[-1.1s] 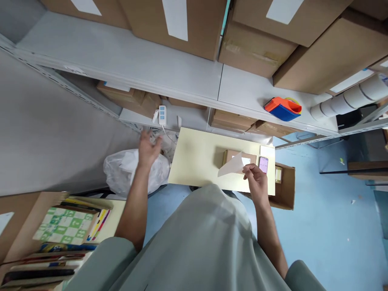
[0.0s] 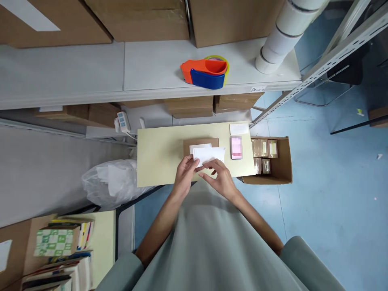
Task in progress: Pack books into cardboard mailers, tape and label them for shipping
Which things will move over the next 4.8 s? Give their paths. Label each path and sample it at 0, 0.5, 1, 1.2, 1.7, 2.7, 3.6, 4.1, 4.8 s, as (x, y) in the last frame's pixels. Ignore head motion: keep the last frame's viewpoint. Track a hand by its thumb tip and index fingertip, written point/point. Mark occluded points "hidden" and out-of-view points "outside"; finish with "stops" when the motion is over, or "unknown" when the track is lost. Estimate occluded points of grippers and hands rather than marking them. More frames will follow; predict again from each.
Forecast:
white shipping label: (209, 155) (201, 162) (202, 167) (202, 169) (201, 153) stops
left hand: (200, 159)/(197, 157) (190, 164)/(188, 164) (190, 169)/(189, 171) (191, 170)/(190, 172) (191, 153)/(191, 155) stops
right hand: (200, 173)/(201, 167) (220, 163)/(219, 165) (214, 169)/(217, 173) (213, 170)/(217, 174) (211, 152)/(215, 159) (213, 150)/(214, 154) (211, 148)/(213, 150) (205, 145)/(206, 147) (194, 147)/(199, 148)

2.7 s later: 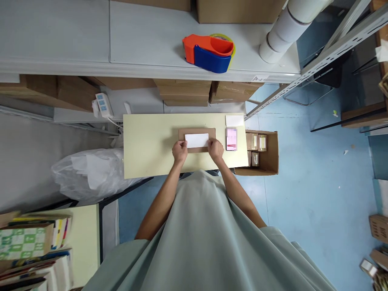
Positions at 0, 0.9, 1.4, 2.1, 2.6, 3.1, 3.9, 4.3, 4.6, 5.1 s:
white shipping label: (197, 141) (197, 141) (196, 141) (196, 140) (197, 140) (197, 141) (197, 141) (196, 141) (196, 141) (203, 149)
taped brown cardboard mailer: (197, 140) (197, 140) (197, 140) (197, 140) (197, 140) (197, 140) (197, 140) (197, 140) (197, 140) (203, 149)
right hand: (209, 141)/(209, 144) (207, 139)/(208, 140) (201, 135)/(201, 137) (189, 136)/(194, 138) (186, 140)/(193, 138) (191, 146)/(194, 145) (192, 146)/(195, 150) (217, 156)/(216, 161) (215, 157)/(215, 152) (222, 150)/(221, 146)

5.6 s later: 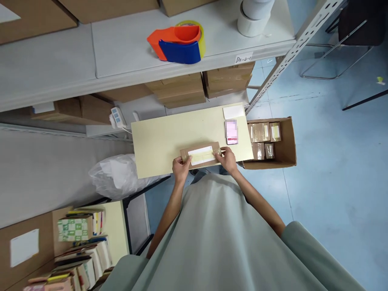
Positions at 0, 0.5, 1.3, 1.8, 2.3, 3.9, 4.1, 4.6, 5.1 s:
white shipping label: (201, 155) (206, 162) (268, 192) (281, 174) (282, 159) (248, 149) (247, 150) (247, 150) hidden
taped brown cardboard mailer: (201, 155) (206, 161) (267, 190) (279, 173) (280, 159) (247, 150) (246, 151) (246, 151) hidden
left hand: (190, 156)/(184, 157) (196, 166)/(191, 168) (255, 199)/(249, 194) (276, 180)/(271, 178) (281, 164)/(278, 164) (254, 154)/(252, 154) (262, 159)/(259, 157) (277, 177)/(276, 171) (231, 246)/(231, 249)
right hand: (215, 152)/(219, 149) (224, 156)/(223, 154) (295, 196)/(286, 189) (311, 174)/(300, 170) unknown

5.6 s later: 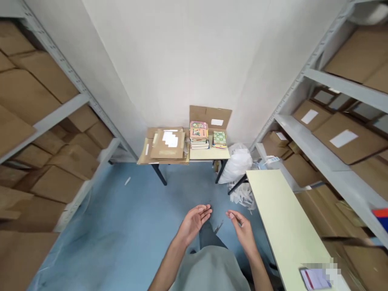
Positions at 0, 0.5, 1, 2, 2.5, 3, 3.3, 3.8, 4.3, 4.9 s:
green and white checkered book: (219, 138) (219, 138) (219, 138) (216, 147) (220, 151) (277, 165) (307, 180) (315, 184) (305, 182) (314, 184)
left hand: (203, 209)/(203, 208) (201, 155)/(203, 154) (211, 145)/(210, 144) unknown
right hand: (230, 214)/(226, 212) (221, 157)/(218, 160) (225, 145)/(223, 149) (222, 148)/(223, 149) (223, 151)/(224, 154) (285, 168)/(282, 170) (318, 189)/(317, 191) (330, 194)/(328, 194) (317, 187)/(312, 187) (330, 184)/(320, 189)

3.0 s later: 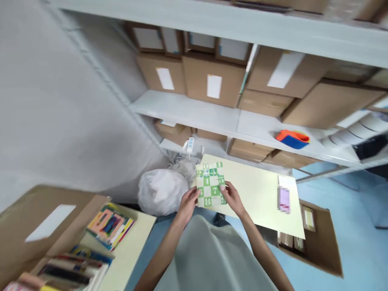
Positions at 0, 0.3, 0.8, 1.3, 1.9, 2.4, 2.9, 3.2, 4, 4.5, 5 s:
green and white checkered book: (211, 184) (244, 173) (251, 170) (243, 172) (252, 173) (253, 175) (244, 168) (248, 173) (251, 168) (254, 176) (253, 169)
left hand: (201, 190)/(203, 187) (236, 175)/(233, 171) (247, 173)/(243, 170) (242, 174)/(238, 175) (248, 174)/(241, 164) (247, 171)/(244, 170) (250, 176)/(246, 171) (256, 188)/(252, 176) (249, 171)/(241, 166) (249, 170)/(244, 171) (246, 169)/(239, 163)
right hand: (222, 187)/(220, 184) (262, 181)/(259, 175) (271, 176)/(267, 172) (256, 173)/(251, 170) (265, 170)/(261, 176) (271, 172)/(259, 172) (251, 176)/(245, 170) (259, 176)/(251, 179) (274, 171)/(262, 163) (278, 181)/(275, 170) (276, 175)/(273, 170)

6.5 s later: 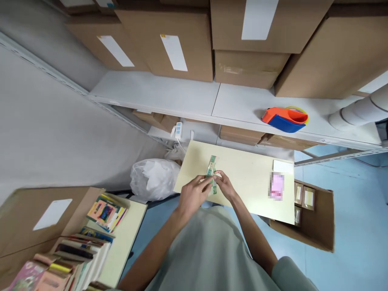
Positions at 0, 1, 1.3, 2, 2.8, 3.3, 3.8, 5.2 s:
green and white checkered book: (212, 174) (201, 158) stops
white foam wrapping sheet: (156, 177) (156, 177) (156, 177) (146, 170) (139, 175) (152, 188) (153, 182) (183, 184)
left hand: (210, 184)/(215, 177) (185, 165)/(189, 156) (163, 170)/(159, 163) (143, 176)/(142, 182) (129, 176)/(140, 173) (151, 182)/(156, 177) (138, 176)/(146, 179) (173, 167)/(171, 172)

